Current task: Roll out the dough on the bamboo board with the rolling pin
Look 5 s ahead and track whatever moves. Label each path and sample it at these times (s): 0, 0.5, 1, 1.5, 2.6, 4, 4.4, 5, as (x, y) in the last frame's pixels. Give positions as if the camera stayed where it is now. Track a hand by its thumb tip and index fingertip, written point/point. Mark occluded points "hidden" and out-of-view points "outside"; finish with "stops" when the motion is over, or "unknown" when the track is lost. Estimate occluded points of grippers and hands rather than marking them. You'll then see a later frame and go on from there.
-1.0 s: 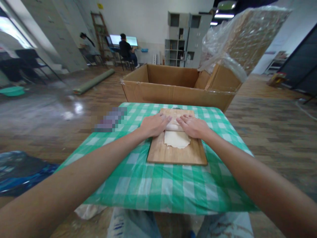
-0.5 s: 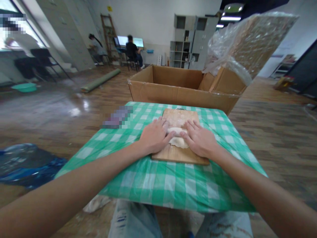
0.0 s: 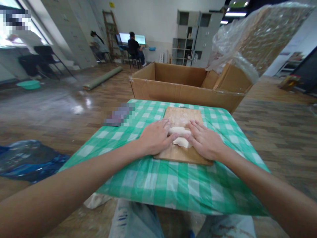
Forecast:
wooden rolling pin: (179, 132) (181, 128) (181, 136) (179, 131) (182, 142) (202, 148) (214, 106) (195, 109)
flat sheet of dough: (180, 137) (183, 136) (181, 136) (182, 138) (182, 137) (184, 136) (187, 135) (186, 133)
left hand: (177, 135)/(172, 126) (176, 121)/(173, 122) (178, 155)/(172, 131) (179, 135)/(173, 123) (176, 173)/(173, 141) (179, 142)/(172, 134) (182, 134)/(180, 121) (182, 122)/(179, 112)
right hand: (187, 137)/(187, 125) (186, 125)/(185, 122) (186, 158)/(189, 133) (185, 132)/(186, 124) (186, 173)/(191, 142) (225, 161)/(223, 159) (215, 121)/(214, 125) (192, 127)/(197, 128)

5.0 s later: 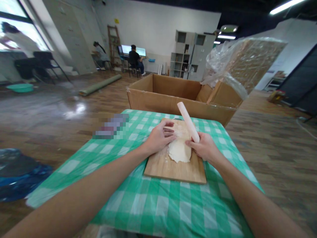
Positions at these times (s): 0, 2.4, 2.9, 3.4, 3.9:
wooden rolling pin: (189, 123) (179, 140) (180, 152) (179, 140) (179, 146)
left hand: (176, 136)/(174, 126) (176, 130)/(174, 128) (177, 153)/(173, 141) (175, 131)/(176, 129) (176, 140)/(175, 137)
right hand: (186, 141)/(192, 142) (185, 132)/(184, 129) (184, 161)/(189, 142) (183, 135)/(179, 131) (183, 142)/(187, 133)

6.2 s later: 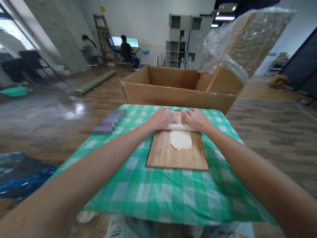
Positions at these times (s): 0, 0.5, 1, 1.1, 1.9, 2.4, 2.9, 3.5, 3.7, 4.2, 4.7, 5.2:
wooden rolling pin: (178, 128) (178, 136) (177, 140) (176, 137) (176, 125) (177, 133) (181, 132) (183, 127) (181, 129) (181, 142) (180, 145) (177, 133)
left hand: (173, 116)/(172, 116) (174, 131)/(171, 127) (177, 142)/(169, 130) (176, 135)/(169, 128) (170, 115)/(168, 116) (171, 128)/(171, 124) (180, 126)/(177, 121) (180, 115)/(175, 111) (179, 120)/(174, 117) (177, 157)/(171, 136) (179, 167)/(170, 141) (177, 131)/(170, 126)

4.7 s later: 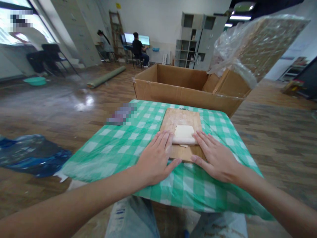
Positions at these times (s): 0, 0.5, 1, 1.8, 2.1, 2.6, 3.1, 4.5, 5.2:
wooden rolling pin: (183, 139) (181, 129) (185, 138) (176, 145) (188, 153) (234, 128) (181, 131) (181, 132) (178, 126)
flat sheet of dough: (184, 136) (185, 137) (185, 135) (183, 137) (184, 137) (188, 121) (180, 131) stops
left hand: (181, 159)/(174, 135) (181, 127)/(175, 122) (181, 161)/(179, 132) (183, 132)/(182, 124) (188, 138)/(182, 130) (184, 125)/(184, 127) (169, 124)/(171, 121) (179, 130)/(173, 124) (172, 120)/(166, 116)
right hand: (192, 157)/(193, 134) (189, 125)/(187, 121) (192, 155)/(193, 134) (196, 152)/(194, 149) (211, 160)/(210, 160) (241, 148)/(240, 145) (199, 139)/(199, 139) (187, 133)/(189, 125) (178, 120)/(176, 117)

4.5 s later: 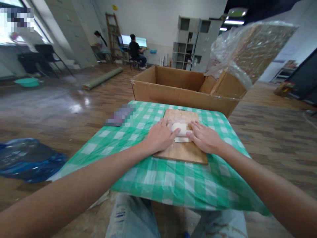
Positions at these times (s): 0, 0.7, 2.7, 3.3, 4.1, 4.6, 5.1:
wooden rolling pin: (181, 133) (177, 127) (182, 126) (179, 138) (179, 128) (179, 124) (177, 134)
left hand: (179, 130)/(173, 125) (172, 121)/(165, 117) unknown
right hand: (187, 134)/(189, 126) (178, 121)/(175, 118) (188, 118)/(185, 118) (182, 154)/(189, 132) (182, 123)/(185, 118) (184, 117)/(183, 116) (181, 137)/(187, 124)

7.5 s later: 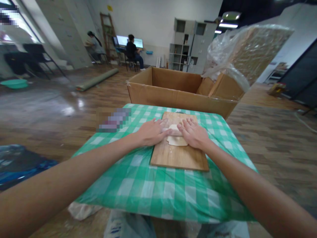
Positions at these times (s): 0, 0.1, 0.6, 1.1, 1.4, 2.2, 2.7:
wooden rolling pin: (174, 133) (174, 131) (172, 124) (169, 129) (167, 137) (171, 124) (169, 128)
left hand: (172, 131)/(168, 121) (171, 128)/(168, 120) (170, 114)/(168, 111) (167, 125)/(169, 121) (162, 144)/(163, 126) (171, 116)/(170, 115) (166, 124)/(166, 122)
right hand: (179, 129)/(180, 123) (179, 126)/(178, 121) (178, 115)/(177, 112) (173, 129)/(177, 122) (165, 155)/(176, 131) (176, 121)/(174, 117) unknown

